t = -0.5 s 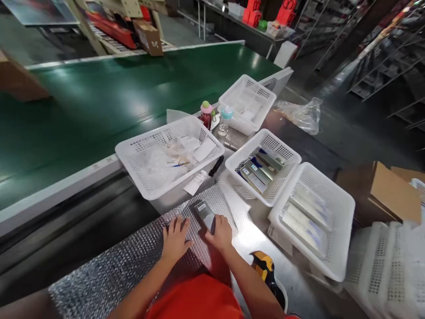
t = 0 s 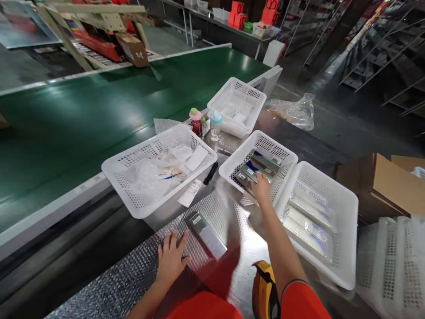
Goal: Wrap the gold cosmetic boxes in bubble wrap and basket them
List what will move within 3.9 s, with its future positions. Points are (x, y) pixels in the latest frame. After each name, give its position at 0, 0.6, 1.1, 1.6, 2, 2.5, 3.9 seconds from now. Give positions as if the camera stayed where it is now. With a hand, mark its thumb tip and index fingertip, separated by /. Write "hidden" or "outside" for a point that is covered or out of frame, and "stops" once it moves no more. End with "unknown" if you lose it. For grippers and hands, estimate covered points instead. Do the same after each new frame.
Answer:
gold cosmetic box: (207, 235) (207, 235) (207, 235) (207, 235) (207, 235) (202, 231) (200, 226)
gold cosmetic box: (248, 178) (250, 165) (183, 241) (169, 269) (165, 266) (189, 238) (187, 238)
left hand: (182, 254)/(186, 232) (184, 254)/(187, 230) (167, 244)/(172, 235) (156, 266)/(166, 259) (167, 249)/(164, 249) (191, 234)/(187, 235) (174, 257)/(177, 241)
right hand: (252, 183)/(253, 177) (250, 181)/(258, 171) (184, 255)/(190, 238) (173, 260)/(164, 277) (165, 280)/(168, 269) (204, 247)/(207, 230) (190, 255)/(202, 229)

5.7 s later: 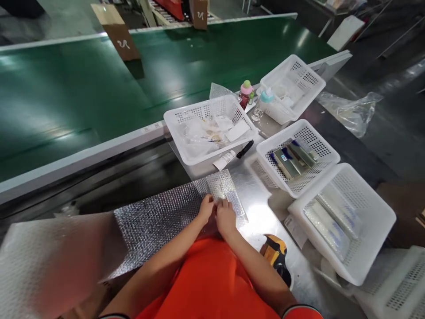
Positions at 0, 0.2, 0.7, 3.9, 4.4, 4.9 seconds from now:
gold cosmetic box: (227, 191) (225, 191) (225, 188) (232, 190) (230, 189) (253, 184)
gold cosmetic box: (216, 191) (215, 192) (218, 190) (225, 193) (222, 193) (246, 189)
long bubble wrap sheet: (156, 222) (155, 221) (157, 222) (163, 219) (162, 219) (167, 220)
left hand: (219, 197)/(217, 198) (214, 197)/(215, 202) (217, 198)/(216, 202) (222, 190)/(218, 193) (221, 197)/(220, 196) (236, 198)/(234, 195)
right hand: (221, 208)/(217, 204) (217, 214)/(216, 202) (218, 201)/(227, 185) (224, 206)/(239, 191) (221, 206)/(241, 191) (245, 201)/(263, 187)

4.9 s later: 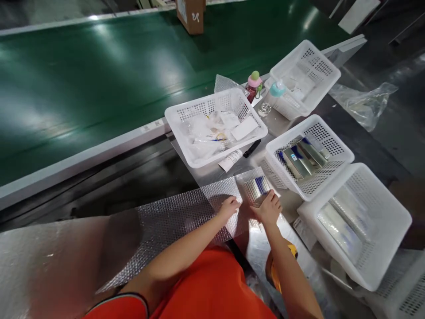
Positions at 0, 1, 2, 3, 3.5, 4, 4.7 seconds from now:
gold cosmetic box: (262, 187) (230, 198) hidden hidden hidden hidden hidden
gold cosmetic box: (254, 191) (222, 201) hidden hidden hidden hidden hidden
long bubble wrap sheet: (173, 226) (161, 223) (169, 220) (168, 216) (165, 217) (167, 212) (164, 211)
bubble-wrapped pair of gold boxes: hidden hidden (265, 189) (242, 205) (237, 204) (245, 202) (246, 207)
yellow and black tape dispenser: (282, 266) (282, 266) (282, 266) (282, 266) (282, 266) (282, 266) (295, 275)
left hand: (245, 203)/(241, 198) (169, 239)/(174, 236) (209, 245)/(222, 230) (217, 239)/(229, 225) (218, 233)/(227, 223) (220, 237)/(232, 224) (210, 215)/(221, 203)
right hand: (253, 204)/(273, 190) (220, 212)/(236, 194) (260, 202)/(272, 185) (235, 222)/(237, 202) (234, 215)/(240, 199) (234, 212)/(244, 197) (288, 280)/(300, 280)

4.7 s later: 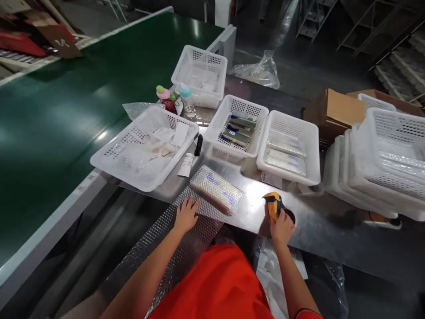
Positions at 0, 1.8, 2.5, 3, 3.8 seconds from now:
black utility knife: (199, 144) (200, 148) (210, 204) (196, 192) (254, 207)
left hand: (194, 215)/(198, 200) (197, 210)/(202, 196) (193, 207)/(188, 192) (190, 208)/(187, 192) (177, 225)/(178, 212)
right hand: (275, 214)/(282, 209) (198, 150)/(203, 148) (211, 209)/(210, 207) (197, 199)/(200, 197) (257, 222)/(261, 211)

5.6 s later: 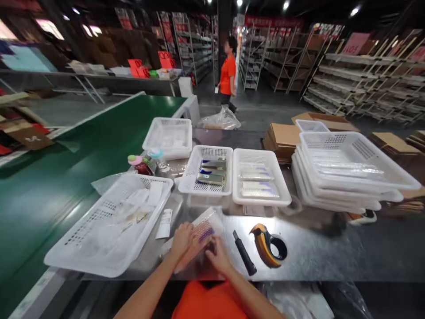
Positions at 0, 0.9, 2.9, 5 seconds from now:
bubble-wrapped pair of gold boxes: (197, 241) (187, 257) (195, 251) (253, 153)
yellow and black tape dispenser: (268, 245) (208, 250) hidden hidden
left hand: (192, 233)/(193, 233) (190, 257)/(193, 260) (204, 255)/(198, 240) unknown
right hand: (211, 252)/(211, 236) (212, 250)/(213, 262) unknown

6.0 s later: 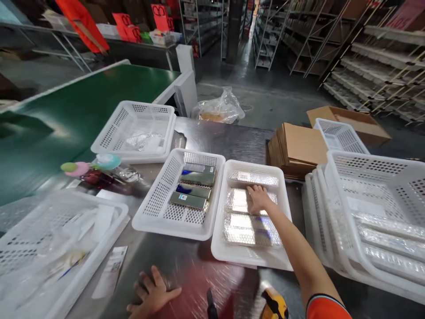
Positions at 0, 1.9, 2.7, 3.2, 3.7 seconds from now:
white paper label: (110, 272) (110, 272) (110, 272) (112, 260) hidden
bubble-wrapped pair of gold boxes: (251, 230) (255, 207) (256, 200) (246, 211) (246, 211)
bubble-wrapped pair of gold boxes: (249, 201) (255, 187) stops
left hand: (177, 284)/(151, 271) (178, 281)/(154, 267) (179, 285)/(158, 259) (106, 284)/(107, 273) unknown
right hand: (252, 213)/(248, 187) (253, 211)/(250, 198) (253, 202)/(249, 188) (225, 282)/(237, 256) outside

